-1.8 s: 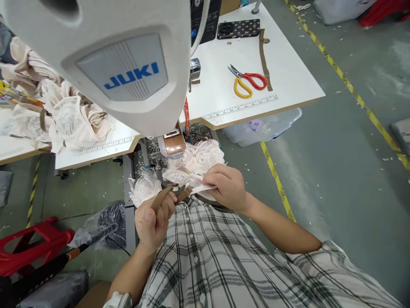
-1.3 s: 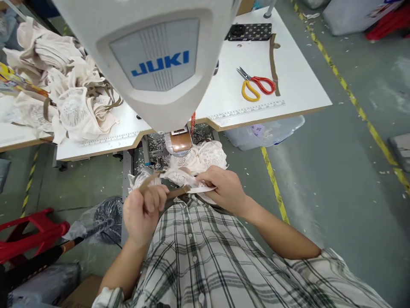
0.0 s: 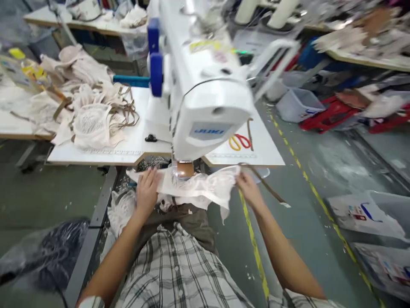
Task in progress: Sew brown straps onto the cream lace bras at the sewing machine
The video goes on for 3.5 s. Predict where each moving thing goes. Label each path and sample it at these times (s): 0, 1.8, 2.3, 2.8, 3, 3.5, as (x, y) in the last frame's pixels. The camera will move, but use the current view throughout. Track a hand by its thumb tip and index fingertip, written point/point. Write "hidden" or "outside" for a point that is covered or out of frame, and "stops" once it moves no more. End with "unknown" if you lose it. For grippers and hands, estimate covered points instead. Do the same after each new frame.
cream lace bra: (192, 187) hidden hidden (196, 202) (184, 192) (184, 192)
bundle of brown straps: hidden hidden hidden outside (288, 286) (224, 239)

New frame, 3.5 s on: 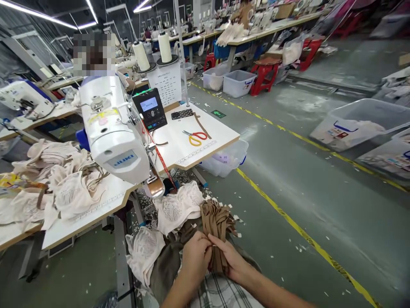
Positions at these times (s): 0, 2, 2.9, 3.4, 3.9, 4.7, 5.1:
cream lace bra: (145, 252) (147, 245) (203, 244) (208, 230) (213, 215) (196, 218) (195, 225)
bundle of brown straps: (217, 229) (169, 135) hidden hidden hidden (170, 135) (170, 135)
left hand: (209, 246)/(215, 250) (135, 256)/(135, 261) (148, 252)/(133, 247) (153, 246)/(148, 244) (152, 243)/(145, 237) (180, 199)/(181, 209) (177, 203)/(180, 213)
right hand: (209, 234)/(207, 234) (174, 137)/(178, 136) (193, 247)/(204, 235) unknown

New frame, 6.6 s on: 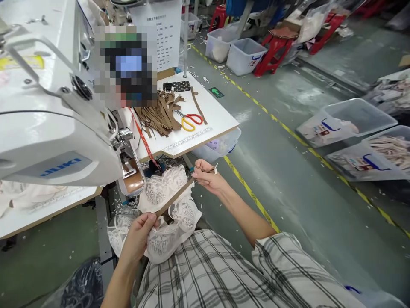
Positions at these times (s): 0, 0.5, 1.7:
cream lace bra: (172, 231) (167, 230) (141, 210)
brown strap: (176, 196) (162, 195) (136, 185)
left hand: (155, 214)/(155, 228) (162, 201)/(168, 208) (125, 198)/(130, 185)
right hand: (194, 173)/(199, 167) (177, 184)/(160, 195) (130, 169)/(136, 166)

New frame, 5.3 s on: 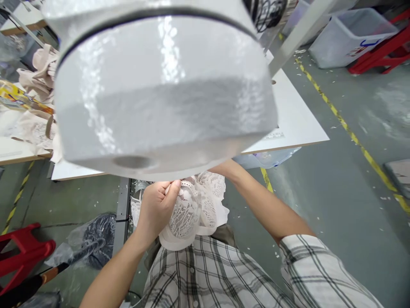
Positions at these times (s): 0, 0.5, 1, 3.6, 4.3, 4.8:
cream lace bra: (189, 212) (189, 210) (188, 205) (198, 187) (187, 189) (186, 191)
left hand: (179, 181)/(185, 179) (176, 183)/(181, 180) (171, 183)/(175, 181) (191, 197)/(192, 178) (169, 185)/(168, 178) (172, 183)/(167, 172)

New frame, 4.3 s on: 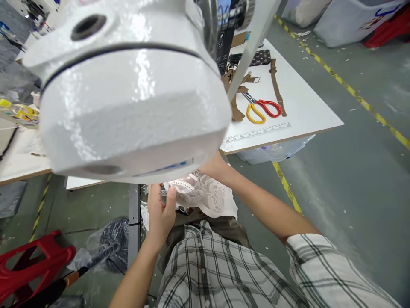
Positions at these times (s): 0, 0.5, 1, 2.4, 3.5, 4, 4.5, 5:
cream lace bra: (184, 190) (185, 191) (203, 237) (226, 244) stops
brown strap: hidden hidden (200, 189) (201, 202) stops
left hand: (172, 186)/(171, 180) (174, 185)/(170, 174) (193, 219)/(189, 228) unknown
right hand: (186, 152)/(185, 153) (185, 154)/(182, 152) (199, 187)/(205, 190) unknown

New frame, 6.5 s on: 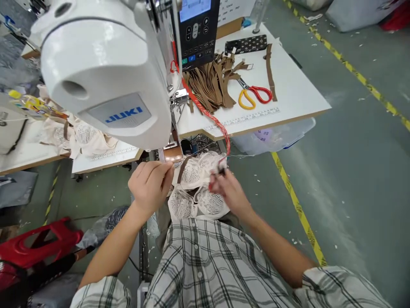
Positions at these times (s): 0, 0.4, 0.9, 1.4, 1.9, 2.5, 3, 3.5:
thread snips on red cord: (220, 171) (182, 179) (199, 169) (196, 147) (177, 144) (219, 178) (188, 173) (183, 172)
left hand: (171, 168)/(172, 168) (173, 177)/(175, 176) (158, 151)/(159, 158) (160, 147)/(159, 156) (163, 147)/(161, 154) (181, 175)/(191, 171) (177, 163)/(177, 167) (177, 171)/(179, 175)
right hand: (218, 174)/(211, 174) (185, 171)/(183, 189) (191, 169)/(188, 177) (182, 156)/(183, 156) (170, 144)/(171, 146) (217, 188)/(227, 192) (193, 167)/(187, 182) (186, 167)/(185, 180)

